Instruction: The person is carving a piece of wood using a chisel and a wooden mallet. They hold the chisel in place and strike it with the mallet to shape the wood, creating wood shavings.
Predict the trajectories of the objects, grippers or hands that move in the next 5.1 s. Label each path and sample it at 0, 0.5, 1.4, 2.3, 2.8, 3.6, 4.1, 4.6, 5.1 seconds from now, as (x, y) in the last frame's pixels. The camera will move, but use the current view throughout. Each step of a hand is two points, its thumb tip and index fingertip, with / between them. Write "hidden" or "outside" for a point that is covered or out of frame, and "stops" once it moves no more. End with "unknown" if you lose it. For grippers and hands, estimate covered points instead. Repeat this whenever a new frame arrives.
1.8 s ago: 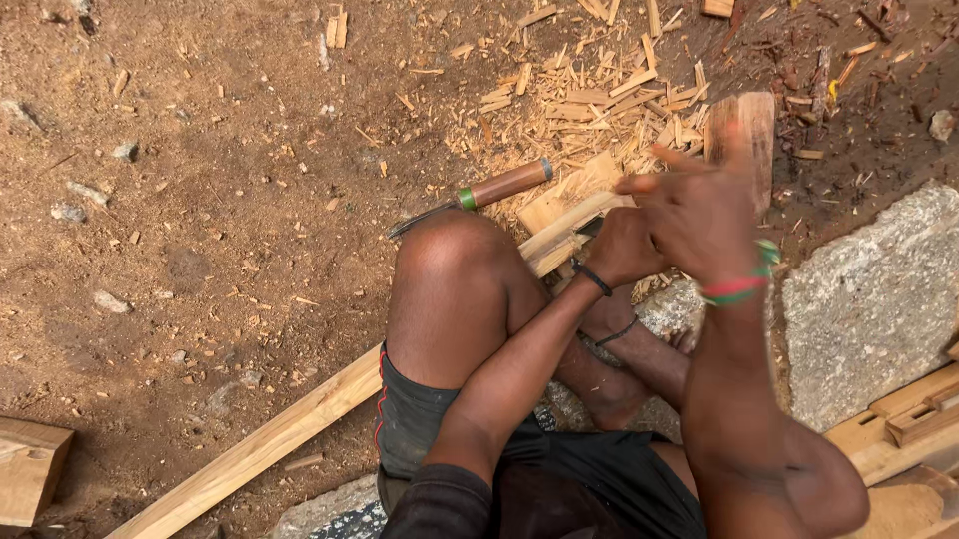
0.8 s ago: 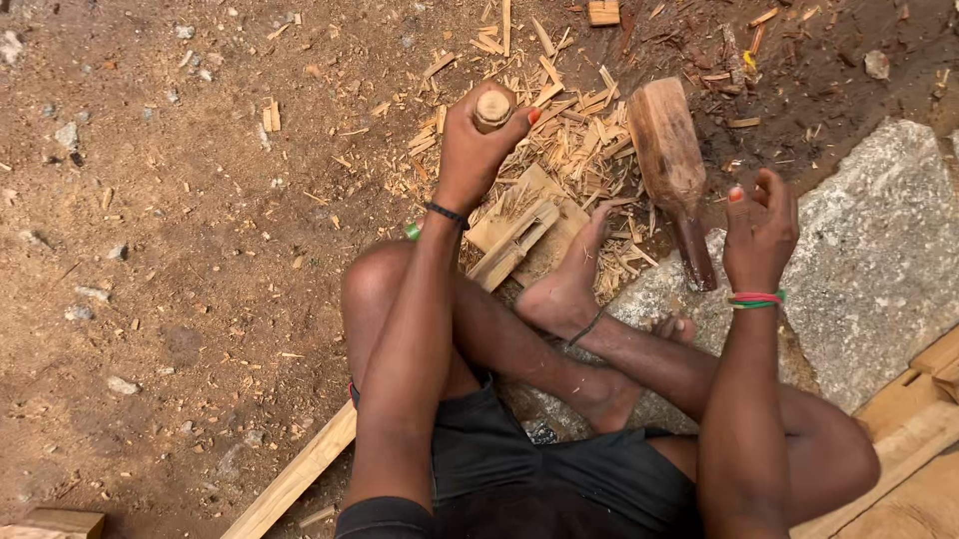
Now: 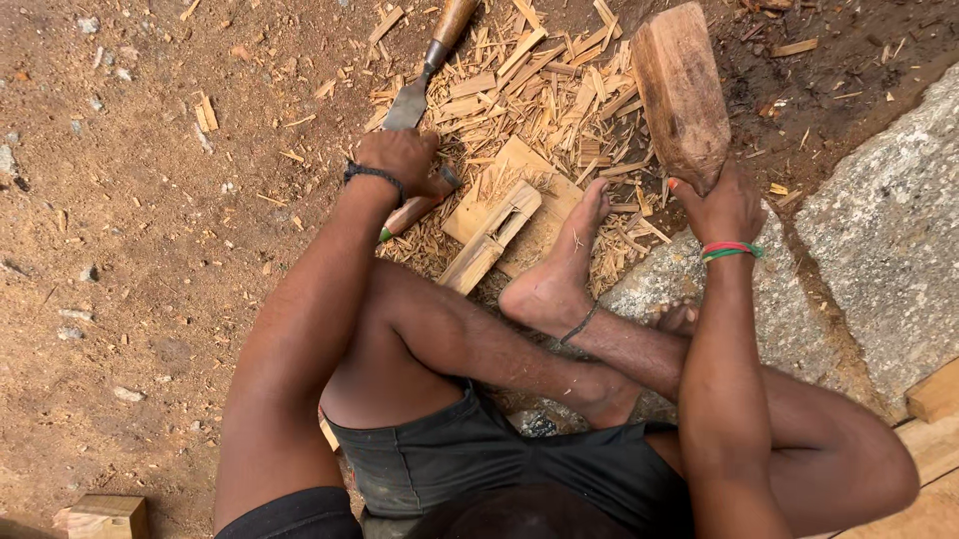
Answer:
wooden mallet: (685, 112) (681, 125) (648, 234) (610, 233) (611, 232) (636, 235) (930, 247) (909, 295) (663, 223)
narrow chisel with brown handle and green band: (412, 211) (446, 173) (494, 171) (504, 162) (481, 163) (539, 203) (549, 210) (507, 223) (506, 219)
left hand: (441, 201)/(420, 158) (465, 192)/(439, 160) (573, 147)/(523, 112) (580, 128)/(530, 96) (565, 124)/(516, 85) (618, 191)/(577, 136) (591, 217)/(587, 172) (572, 206)/(559, 175) (573, 218)/(568, 190)
right hand: (672, 186)/(731, 160) (679, 218)/(692, 213) (603, 302)/(609, 298) (584, 307)/(597, 297) (586, 307)/(599, 296) (596, 319)/(614, 304) (735, 338)/(806, 345) (716, 373)/(735, 370) (721, 347)/(788, 334)

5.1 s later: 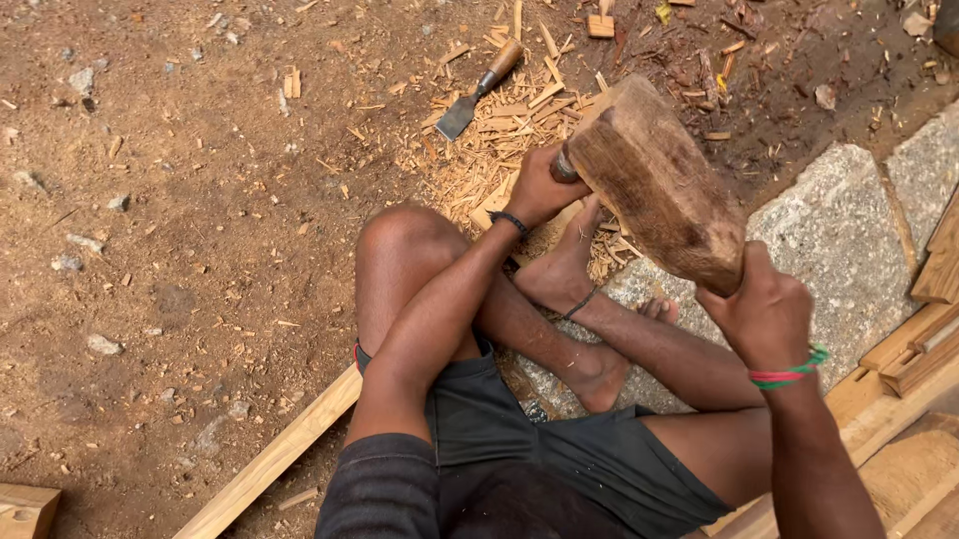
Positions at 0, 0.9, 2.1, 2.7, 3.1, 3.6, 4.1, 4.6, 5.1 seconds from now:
wooden mallet: (667, 192) (657, 270) (608, 294) (599, 292) (587, 291) (588, 294) (588, 289) (588, 291) (620, 272)
narrow chisel with brown handle and green band: (565, 166) (582, 173) (550, 150) (555, 130) (569, 154) (543, 152) (544, 146) (541, 143) (537, 138)
left hand: (600, 191)/(597, 173) (608, 190)/(602, 163) (584, 189)/(564, 133) (587, 145)/(561, 119) (593, 182)/(583, 154) (577, 184)/(556, 157) (579, 178)/(558, 159) (575, 170)/(553, 159) (571, 158)/(549, 152)
right hand: (704, 288)/(751, 268) (657, 339)/(689, 332) (581, 346)/(587, 346) (576, 345)/(589, 345) (572, 346)/(585, 338) (570, 346)/(583, 338) (569, 343)/(581, 336) (570, 343)/(581, 335) (588, 332)/(592, 332)

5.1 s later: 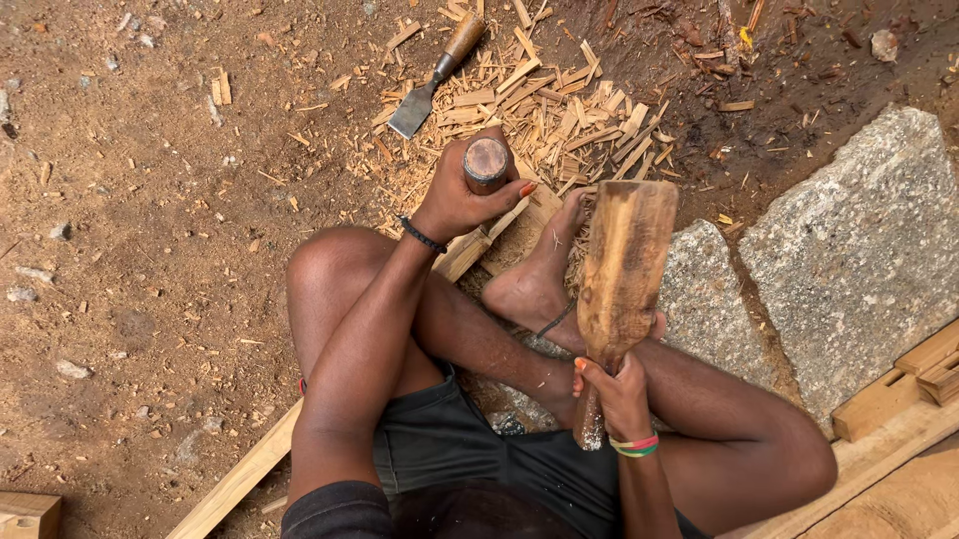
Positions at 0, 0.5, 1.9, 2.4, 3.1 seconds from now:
wooden mallet: (619, 287) (767, 272) (627, 183) (595, 207) (645, 141)
narrow chisel with brown handle and green band: (484, 168) (486, 177) (491, 210) (482, 195) (473, 177)
left hand: (527, 189)/(503, 180) (521, 197)/(498, 186) (519, 224)/(517, 202) (505, 218)/(506, 190) (496, 203)/(483, 191)
right hand: (580, 360)/(587, 356) (630, 289)/(649, 269) (690, 219)/(761, 161) (673, 236)/(727, 174) (645, 243)/(731, 196)

